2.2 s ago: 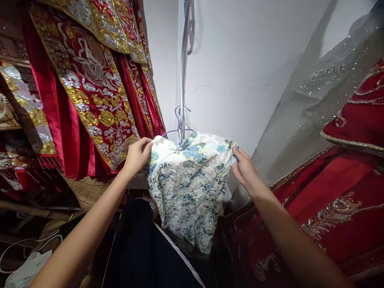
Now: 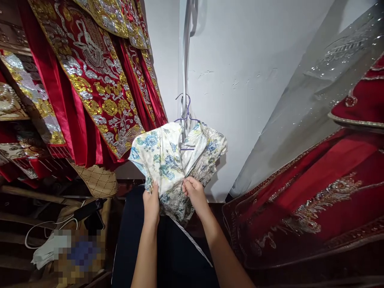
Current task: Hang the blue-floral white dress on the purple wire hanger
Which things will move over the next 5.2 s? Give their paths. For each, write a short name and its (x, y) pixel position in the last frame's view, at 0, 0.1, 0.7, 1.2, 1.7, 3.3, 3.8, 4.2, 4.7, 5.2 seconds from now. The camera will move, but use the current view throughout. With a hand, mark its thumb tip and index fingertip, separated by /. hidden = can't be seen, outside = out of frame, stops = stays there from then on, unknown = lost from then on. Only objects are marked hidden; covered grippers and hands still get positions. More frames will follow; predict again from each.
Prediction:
blue-floral white dress: (176, 166) (175, 167) (191, 166) (190, 170) (185, 161) (191, 168) (205, 166) (187, 193) (188, 212) (173, 186)
right hand: (183, 180)/(183, 188) (183, 184)/(185, 193) (196, 147)/(195, 153) (196, 141)/(193, 147) (192, 138)/(189, 145) (193, 183)/(192, 191) (195, 184)/(192, 190) (184, 177)/(181, 187) (183, 202)/(180, 195) (187, 143)/(183, 142)

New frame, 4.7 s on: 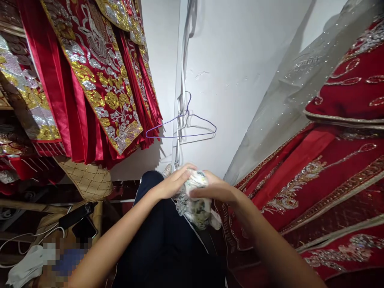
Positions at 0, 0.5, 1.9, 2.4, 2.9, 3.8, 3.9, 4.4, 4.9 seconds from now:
blue-floral white dress: (197, 200) (174, 181) (196, 163) (190, 165) (204, 162) (177, 164) (175, 162) (184, 161) (190, 162)
purple wire hanger: (182, 125) (182, 125) (188, 113) (188, 116) (214, 97) (169, 116) (166, 112) (179, 110) (182, 119)
left hand: (192, 173)/(196, 178) (161, 169)/(154, 174) (153, 123)/(153, 122) (149, 128)/(150, 132) (172, 121)/(171, 109) (158, 112)/(160, 107) (158, 109)/(159, 105) (169, 130)/(170, 120) (167, 150)/(164, 140)
right hand: (192, 191)/(188, 186) (187, 139)/(182, 139) (224, 129)/(220, 134) (219, 147)/(208, 152) (253, 137)/(246, 139) (210, 118)/(208, 116) (211, 118)/(212, 112) (224, 118)/(227, 113) (233, 122)/(236, 118)

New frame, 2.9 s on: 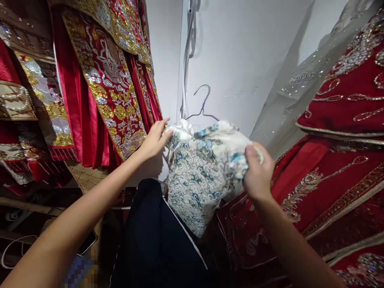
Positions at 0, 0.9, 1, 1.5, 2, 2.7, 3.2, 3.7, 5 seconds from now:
blue-floral white dress: (201, 170) (176, 171) (175, 169) (182, 168) (189, 169) (184, 172) (175, 166) (181, 166) (177, 164)
purple wire hanger: (202, 114) (169, 126) (166, 122) (178, 120) (179, 131) stops
left hand: (171, 130)/(171, 119) (160, 122)/(162, 117) (160, 119)/(161, 115) (169, 138)/(170, 129) (167, 157)/(165, 148) (168, 160)/(164, 155) (171, 179)/(167, 173) (184, 191)/(184, 187) (140, 149)/(143, 151)
right hand: (245, 147)/(240, 148) (207, 129)/(206, 126) (208, 128)/(209, 122) (221, 128)/(224, 123) (230, 131)/(233, 128) (219, 152)/(218, 150) (180, 172)/(178, 183) (181, 189)/(182, 197) (185, 164)/(183, 171)

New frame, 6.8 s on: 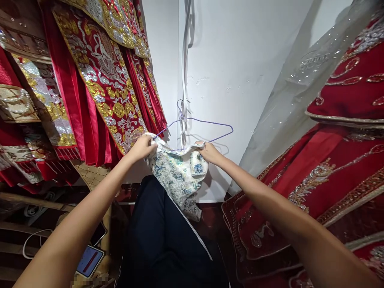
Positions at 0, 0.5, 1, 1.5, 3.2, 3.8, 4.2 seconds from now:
blue-floral white dress: (179, 172) (184, 173) (191, 164) (189, 169) (180, 166) (185, 164) (188, 169)
purple wire hanger: (190, 130) (193, 129) (182, 117) (181, 121) (186, 125) stops
left hand: (158, 147)/(152, 148) (162, 138)/(167, 133) (158, 126)/(154, 129) (157, 123)/(160, 129) (160, 173)/(160, 172) (187, 187)/(187, 188) (184, 176)/(183, 176)
right hand: (198, 151)/(198, 153) (204, 148)/(199, 135) (215, 126)/(212, 136) (236, 119)/(218, 127) (181, 170)/(180, 180) (187, 178)/(190, 186) (190, 128)/(191, 133)

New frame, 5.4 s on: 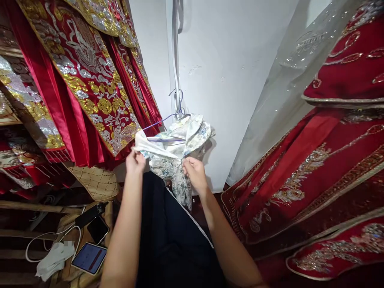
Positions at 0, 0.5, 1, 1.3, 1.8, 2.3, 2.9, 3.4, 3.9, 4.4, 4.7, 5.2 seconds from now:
blue-floral white dress: (177, 154) (195, 176) (188, 187) (182, 174) (176, 168) (183, 170) (192, 166) (191, 161) (188, 163) (198, 160) (169, 196) (165, 170)
purple wire hanger: (175, 119) (175, 119) (175, 119) (175, 119) (175, 119) (190, 127) (181, 117) (178, 115) (178, 114) (191, 92) (173, 129) (155, 127)
left hand: (142, 141)/(145, 149) (180, 149)/(182, 154) (177, 161)/(184, 170) (161, 173)/(152, 177) (152, 144)/(145, 148) (156, 136)/(158, 135) (152, 130)/(160, 123) (153, 124)/(156, 123) (147, 126)/(147, 131) (159, 109)/(163, 112) (172, 145)/(169, 152) (140, 119)/(143, 115)
right hand: (184, 162)/(184, 169) (203, 166)/(198, 171) (186, 163)/(184, 165) (189, 138)/(184, 131) (205, 146)/(201, 145) (198, 151)/(193, 148) (220, 136)/(215, 127) unknown

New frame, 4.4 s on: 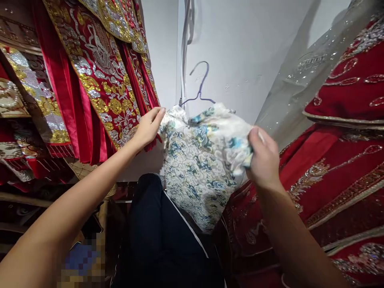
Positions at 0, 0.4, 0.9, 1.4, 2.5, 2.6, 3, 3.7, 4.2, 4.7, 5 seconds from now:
blue-floral white dress: (199, 164) (169, 198) (166, 172) (189, 164) (178, 160) (179, 160) (181, 160) (179, 161) (182, 165) (184, 188) (189, 179)
purple wire hanger: (199, 98) (179, 133) (161, 130) (179, 122) stops
left hand: (165, 112)/(168, 115) (175, 147)/(172, 154) (146, 120)/(149, 117) (175, 151)/(167, 154) (180, 186)/(180, 177) (183, 188)/(181, 179) (184, 189)/(184, 190) (147, 122)/(150, 125) (163, 160)/(162, 162) (177, 163)/(180, 160) (177, 184)/(169, 187)
right hand: (243, 130)/(233, 134) (197, 178)/(189, 158) (211, 129)/(207, 139) unknown

